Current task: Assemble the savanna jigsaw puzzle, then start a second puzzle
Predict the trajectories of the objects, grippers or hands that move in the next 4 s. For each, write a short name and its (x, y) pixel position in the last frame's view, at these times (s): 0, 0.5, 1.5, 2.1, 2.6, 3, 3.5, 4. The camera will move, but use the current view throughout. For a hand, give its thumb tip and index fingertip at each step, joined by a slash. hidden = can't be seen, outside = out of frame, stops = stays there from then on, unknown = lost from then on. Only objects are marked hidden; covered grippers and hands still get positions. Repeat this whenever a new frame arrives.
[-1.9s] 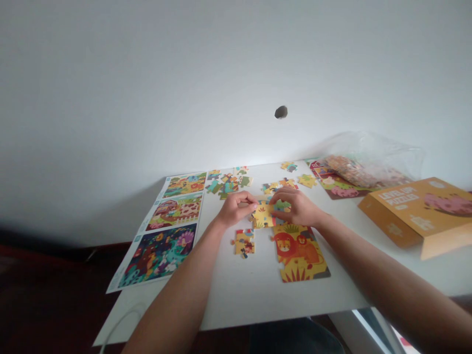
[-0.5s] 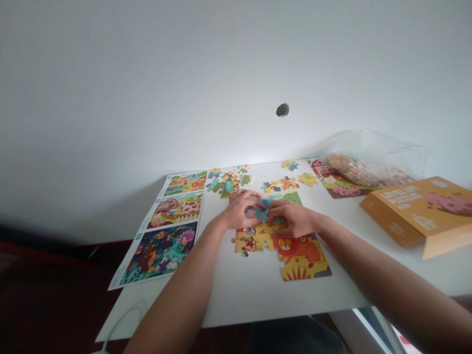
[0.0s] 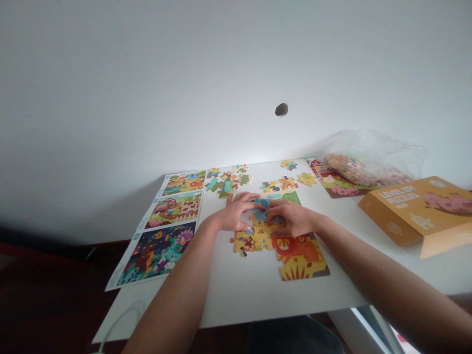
yellow and red puzzle piece with dark spots: (243, 242) (243, 242) (241, 241) (240, 240) (241, 240) (234, 244) (229, 232) (229, 232)
left hand: (249, 229)/(264, 211) (250, 230)/(264, 211) (260, 233)/(261, 226) (258, 209)/(256, 201) stops
right hand: (274, 235)/(271, 227) (274, 234)/(267, 226) (286, 198)/(280, 197) (273, 235)/(263, 238) (263, 248)/(249, 234) (256, 251)/(246, 236) (268, 236)/(265, 242) (271, 235)/(261, 224)

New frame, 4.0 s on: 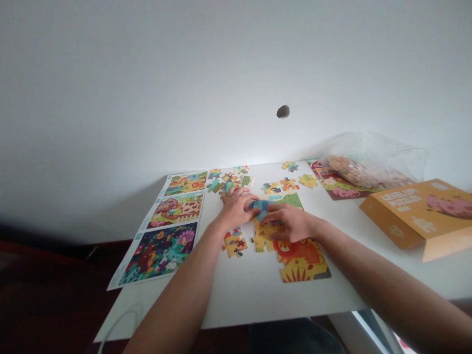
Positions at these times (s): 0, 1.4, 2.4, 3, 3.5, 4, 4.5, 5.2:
left hand: (258, 210)/(258, 202) (235, 195)/(231, 190) (234, 195)/(236, 190) (233, 195)/(229, 191) (238, 195)/(235, 191) (230, 193)/(224, 188) (237, 195)/(232, 190) (236, 194)/(231, 191)
right hand: (272, 236)/(262, 225) (267, 214)/(263, 211) (278, 199)/(278, 189) (291, 188)/(289, 186) stops

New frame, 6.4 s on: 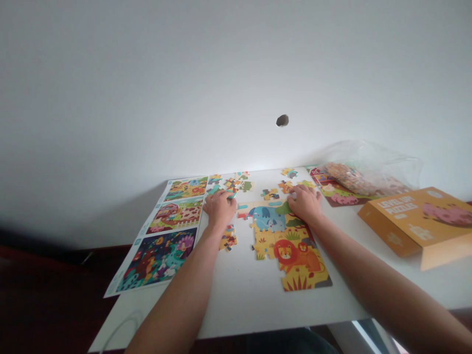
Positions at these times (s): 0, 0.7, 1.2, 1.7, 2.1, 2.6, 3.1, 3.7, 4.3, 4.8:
yellow puzzle piece with grass tufts: (265, 247) (265, 247) (275, 249) stops
assembled lion and elephant puzzle section: (294, 248) (294, 248) (304, 249) (303, 245) stops
yellow puzzle piece with green plant: (308, 184) (308, 184) (308, 184) (303, 186) (302, 188) (283, 203) (278, 240) (280, 273) stops
cream puzzle piece with teal and red patches: (243, 210) (244, 212) (250, 213) (255, 215) (256, 214) (255, 213) (254, 211) (253, 212) hidden hidden
left hand: (233, 199)/(234, 196) (243, 204)/(246, 203) (254, 211)/(254, 207) (261, 225)/(266, 215) (262, 220)/(266, 215) (259, 216)/(263, 212) (258, 215)/(261, 211) (258, 215)/(262, 212) (266, 252)/(277, 222) (266, 262)/(280, 220)
right hand: (292, 197)/(291, 194) (271, 220)/(266, 211) (279, 216)/(278, 214) (303, 191)/(309, 181) (300, 191)/(309, 180) (282, 213)/(280, 199) (280, 249)/(277, 240) (277, 266)/(274, 258) (281, 251)/(271, 255) (282, 248)/(275, 252)

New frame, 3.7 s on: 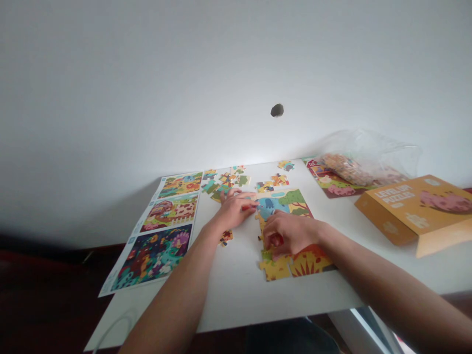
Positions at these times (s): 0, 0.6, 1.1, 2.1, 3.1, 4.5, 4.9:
left hand: (255, 209)/(258, 206) (262, 246)/(273, 216) (263, 255)/(276, 213) (263, 256)/(276, 214) (251, 227)/(271, 234) (244, 194)/(249, 196) (249, 202)/(253, 203)
right hand: (274, 259)/(270, 252) (277, 244)/(267, 249) (279, 241)/(272, 245) (277, 243)/(272, 246) (284, 189)/(289, 219) (324, 244)/(281, 266) (314, 249)/(273, 264)

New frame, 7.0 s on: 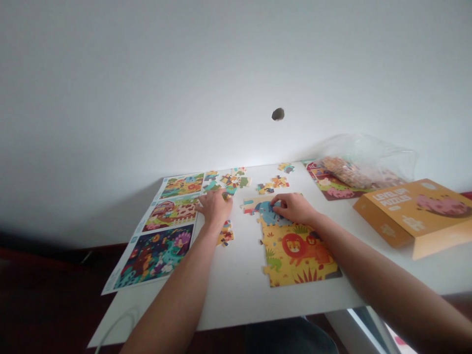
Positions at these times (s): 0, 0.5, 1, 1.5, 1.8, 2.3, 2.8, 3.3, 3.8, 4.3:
yellow and red puzzle piece with dark spots: (226, 234) (226, 234) (228, 233) (237, 235) (246, 235) (251, 235) (250, 234) (250, 232) (241, 232) (240, 234)
left hand: (230, 198)/(226, 191) (230, 198)/(230, 194) (229, 197)/(232, 195) (252, 205)/(255, 208) (250, 205)/(254, 207) (248, 205)/(253, 206) (243, 204)/(253, 206) (254, 213)/(257, 205) (245, 223)/(261, 205) (258, 216)/(262, 206)
right hand: (276, 208)/(273, 206) (272, 211)/(267, 208) (255, 270)/(233, 241) (268, 253)/(246, 245) (270, 244)/(249, 241) (274, 227)/(255, 225) (274, 233)/(251, 231) (275, 215)/(261, 205) (271, 199)/(272, 197) (272, 198)/(270, 192)

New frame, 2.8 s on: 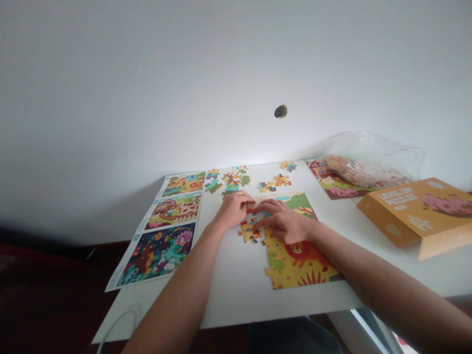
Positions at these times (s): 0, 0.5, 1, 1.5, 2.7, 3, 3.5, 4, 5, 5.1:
yellow and red puzzle piece with dark spots: (252, 232) (252, 231) (243, 230) (242, 232) (242, 232) (242, 232) (238, 225) stops
yellow and grey-blue puzzle piece: (268, 186) (268, 186) (268, 189) (268, 190) (273, 189) (273, 187) (254, 233) (252, 237) (254, 246) (254, 246)
left hand: (245, 203)/(255, 204) (256, 212)/(259, 203) (247, 221)/(263, 203) (260, 215)/(264, 204) (262, 212)/(270, 196) (257, 213)/(265, 201) (238, 210)/(255, 198) (249, 207)/(258, 200) (246, 203)/(249, 206) (240, 214)/(242, 223)
right hand: (277, 232)/(254, 230) (278, 213)/(263, 203) (274, 197)/(274, 196) (274, 197)/(272, 190) (274, 197)/(271, 183) (275, 190)/(269, 187) (270, 229)/(256, 235) (262, 233)/(257, 237) (263, 239)/(258, 243) (263, 239)/(259, 243)

